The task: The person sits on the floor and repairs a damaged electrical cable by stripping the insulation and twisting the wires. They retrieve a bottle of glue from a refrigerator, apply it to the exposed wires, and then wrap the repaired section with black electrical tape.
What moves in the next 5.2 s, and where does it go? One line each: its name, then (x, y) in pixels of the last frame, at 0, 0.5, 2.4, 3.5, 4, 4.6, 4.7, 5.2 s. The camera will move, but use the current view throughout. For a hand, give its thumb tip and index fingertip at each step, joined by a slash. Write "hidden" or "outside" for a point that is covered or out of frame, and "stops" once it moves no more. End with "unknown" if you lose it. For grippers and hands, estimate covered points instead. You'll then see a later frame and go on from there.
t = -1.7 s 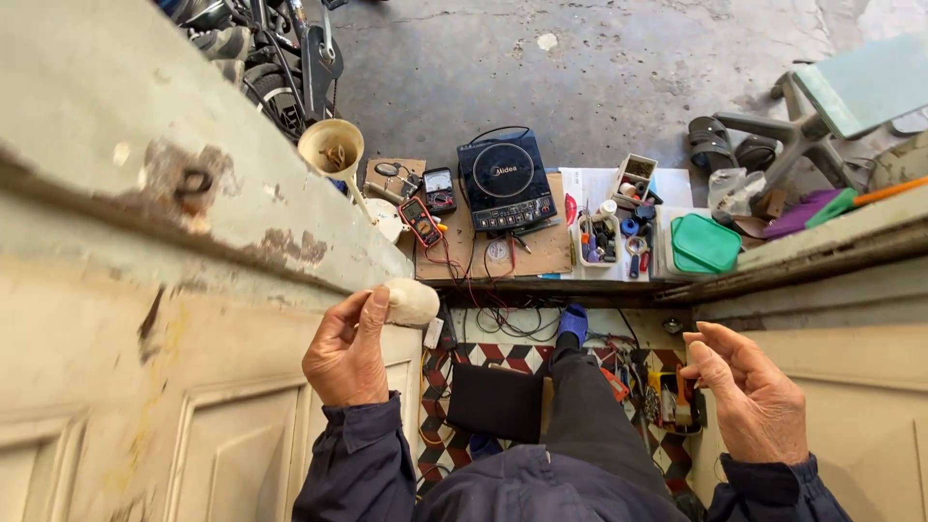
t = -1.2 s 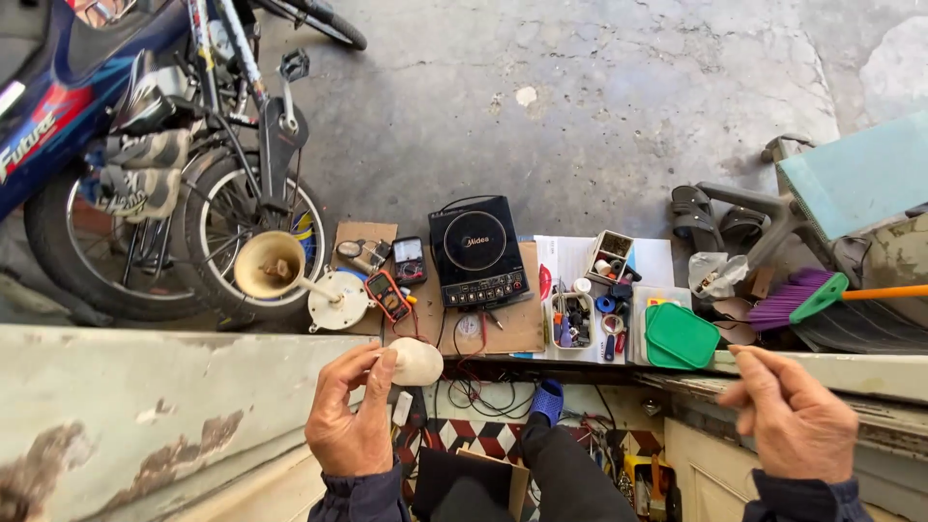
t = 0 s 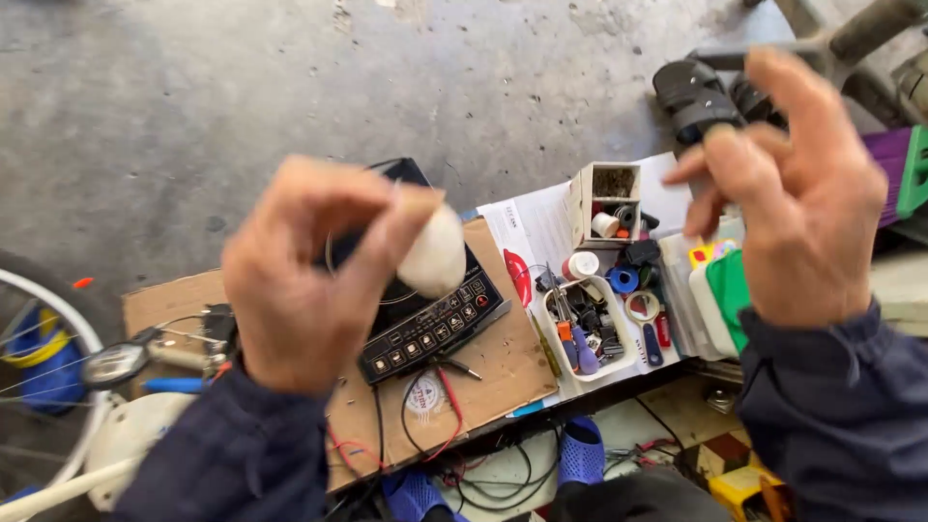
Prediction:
white plastic glue bottle: (431, 249) (435, 304) (515, 473) (589, 466) (578, 459) (568, 463) (568, 466) hidden
left hand: (418, 203)/(388, 203) (454, 238)/(448, 235) (547, 426)/(544, 401) (565, 437)/(566, 425) (544, 429)/(548, 425) (544, 427)/(549, 411) (553, 430)/(558, 417) (578, 455)/(582, 449)
right hand: (724, 133)/(748, 55) (640, 263)/(635, 277) outside (573, 485)/(578, 430) (562, 475)/(568, 425) (562, 481)/(557, 429) (566, 483)/(557, 431) (600, 454)/(596, 426)

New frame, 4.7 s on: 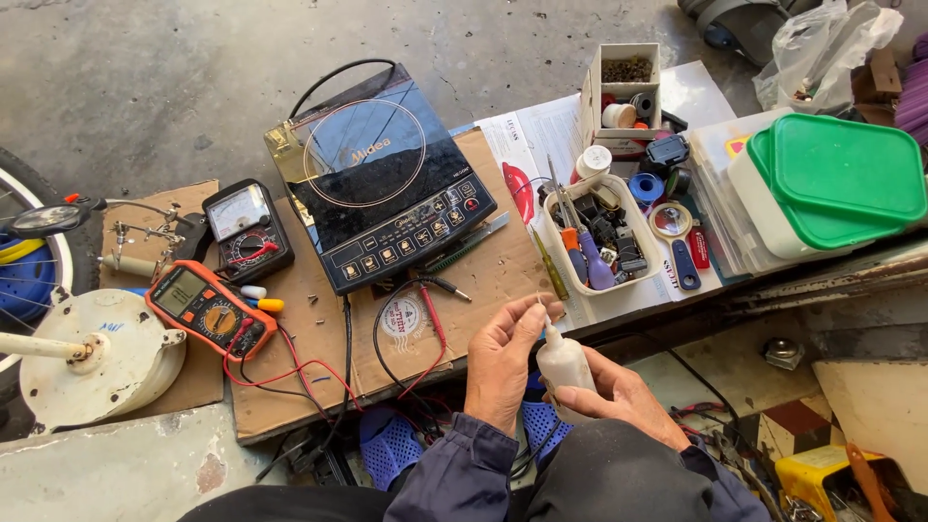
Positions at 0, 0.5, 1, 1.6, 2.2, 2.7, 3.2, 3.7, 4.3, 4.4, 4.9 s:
white plastic glue bottle: (564, 368) hidden hidden (576, 380) (598, 404) (584, 359) (586, 359) (585, 360) (586, 358) (586, 357) (569, 386)
left hand: (539, 309)/(550, 300) (572, 333)/(579, 333) (593, 353)/(592, 352) (569, 343)/(573, 341) (551, 347)/(558, 355) (475, 429)/(498, 431) (500, 425)/(512, 421) (503, 425)/(518, 421) (507, 424)/(520, 420) (509, 420)/(521, 416) (542, 337)/(556, 326)
right hand: (560, 391)/(554, 339) (604, 332)/(596, 290) (609, 352)/(600, 340) (580, 393)/(574, 348) (600, 415)/(592, 393) (574, 350)/(574, 357) (571, 352)/(575, 356) (567, 353)/(574, 358) (569, 354)/(575, 354) (569, 353)/(574, 352) (580, 385)/(555, 366)

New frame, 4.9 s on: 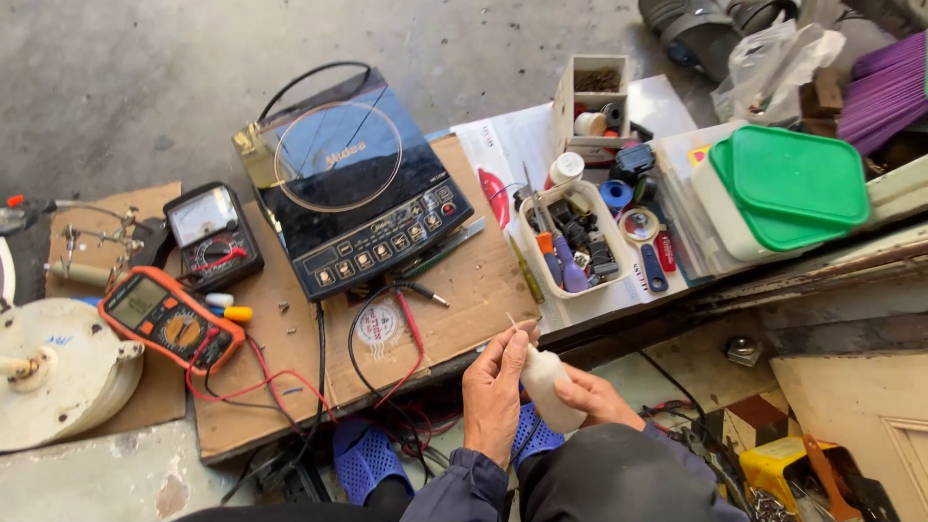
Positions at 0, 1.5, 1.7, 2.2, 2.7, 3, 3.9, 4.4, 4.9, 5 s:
white plastic glue bottle: (548, 386) hidden hidden hidden (575, 417) (577, 407) (538, 370) (559, 353) (584, 352) (583, 353)
left hand: (522, 337)/(535, 327) (579, 370)/(579, 372) (583, 370)/(583, 374) (588, 400)/(592, 401) (588, 386)/(591, 377) (587, 372)/(591, 364) (471, 357)/(482, 326) (475, 354)/(482, 343) (501, 350)/(460, 297) (495, 359)/(462, 300)
right hand: (558, 385)/(533, 368) (592, 355)/(591, 355) (595, 351)/(593, 354) (669, 303)/(662, 291) (739, 360)/(741, 313) (659, 395)/(645, 342) (543, 393)/(538, 347) (558, 375)/(559, 328) (582, 370)/(586, 330) (581, 370)/(586, 330)

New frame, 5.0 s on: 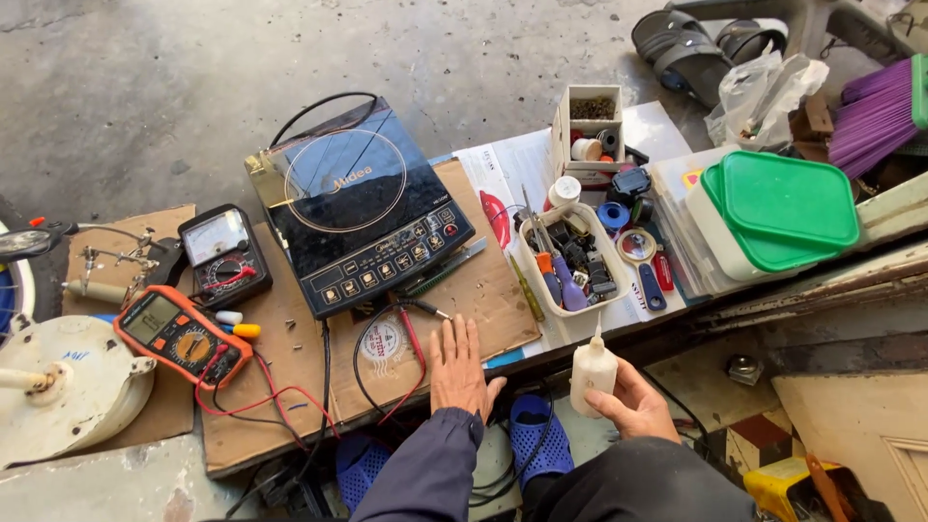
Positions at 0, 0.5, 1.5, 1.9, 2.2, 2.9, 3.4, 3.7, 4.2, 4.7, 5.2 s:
white plastic glue bottle: (593, 377) (579, 374) (506, 314) (547, 322) (742, 302) (461, 511) (450, 518) (464, 500) (494, 486) (486, 488) (497, 476)
black cable with plug: (400, 302) (400, 302) (397, 312) (415, 352) (433, 382) (357, 467) (373, 471) (389, 460) (407, 449) (408, 431) (398, 428)
left hand: (505, 382)/(472, 323) (484, 395)/(471, 331) (386, 343)/(374, 337) (431, 358)/(440, 346) (453, 403)/(452, 372) (378, 444)/(398, 425) (362, 444)/(399, 433) (365, 441)/(393, 432) (360, 435)/(385, 427) (359, 429)/(389, 429) (362, 419)/(391, 413)
right hand: (592, 394)/(596, 354) (574, 392)/(579, 352) (494, 334)/(511, 291) (530, 343)/(554, 304) (712, 330)/(724, 288) outside/(444, 467) outside/(437, 474) outside/(449, 446) (480, 514)/(481, 443) (469, 514)/(470, 450) (486, 480)/(484, 429)

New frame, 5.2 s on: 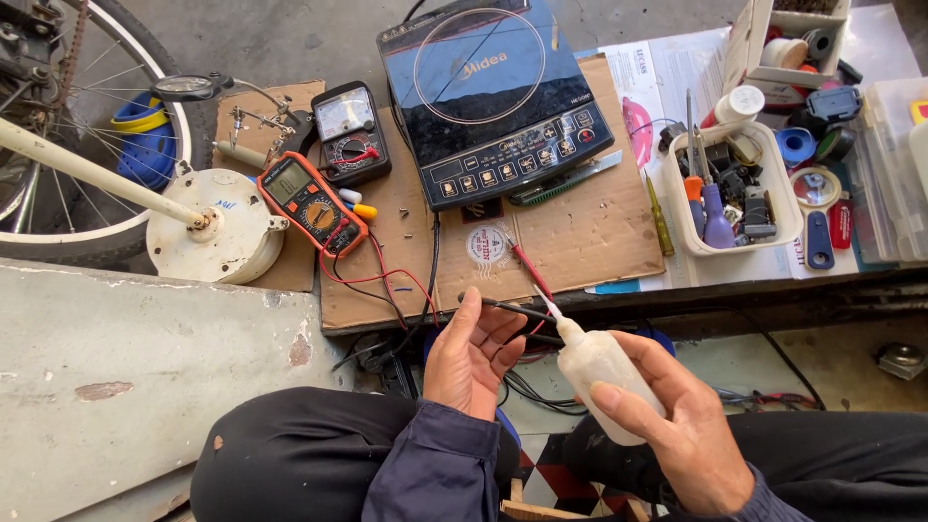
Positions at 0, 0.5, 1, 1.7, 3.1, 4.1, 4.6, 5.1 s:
white plastic glue bottle: (606, 381) (681, 334) (690, 299) (677, 333) (631, 334) (662, 345) (669, 365) (671, 363)
black cable with plug: (519, 309) (569, 275) (567, 267) (550, 302) (522, 322) (548, 310) (556, 312) (559, 311)
left hand: (473, 299)/(497, 303) (551, 236)/(554, 251) (548, 231)/(547, 244) (526, 276)/(529, 287) (491, 307)/(504, 308) (520, 294)/(527, 297) (531, 297)/(541, 297) (538, 299)/(548, 303)
right hand: (598, 381)/(595, 337) (663, 357)/(663, 301) (674, 322)/(675, 261) (660, 339)/(686, 315) (616, 336)/(635, 319) (647, 364)/(659, 315) (653, 388)/(652, 325) (655, 386)/(656, 323)

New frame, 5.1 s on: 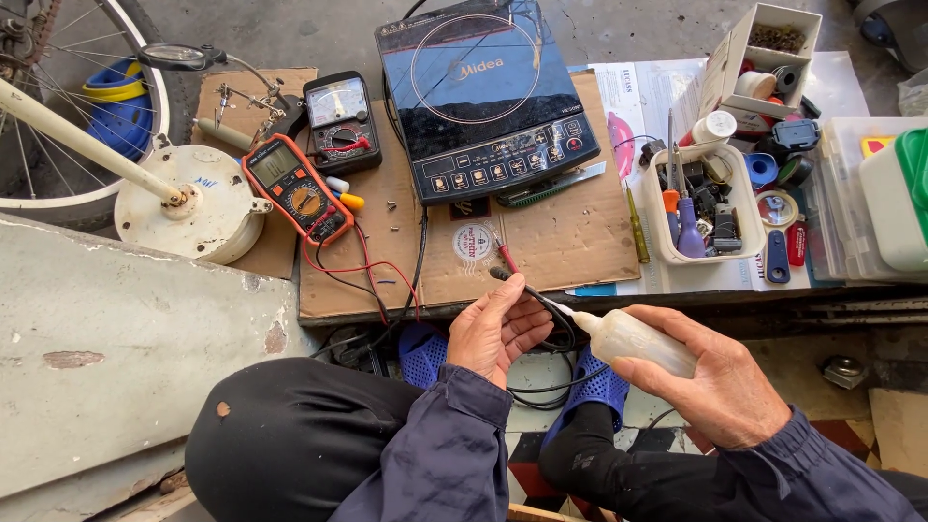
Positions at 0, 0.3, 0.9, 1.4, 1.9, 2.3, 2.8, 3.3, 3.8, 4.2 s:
white plastic glue bottle: (638, 347) (642, 347) (648, 347) (656, 351) (657, 350) (662, 349) stops
left hand: (518, 282)/(526, 288) (521, 282)/(528, 291) (526, 282)/(528, 297) (533, 280)/(538, 294) stops
right hand: (623, 366)/(626, 310) (625, 368)/(629, 316) (629, 368)/(634, 314) (637, 371)/(645, 317) (639, 372)/(646, 310) (645, 376)/(654, 306) (648, 377)/(659, 302) (651, 381)/(661, 303) (651, 382)/(660, 302) (646, 378)/(658, 317)

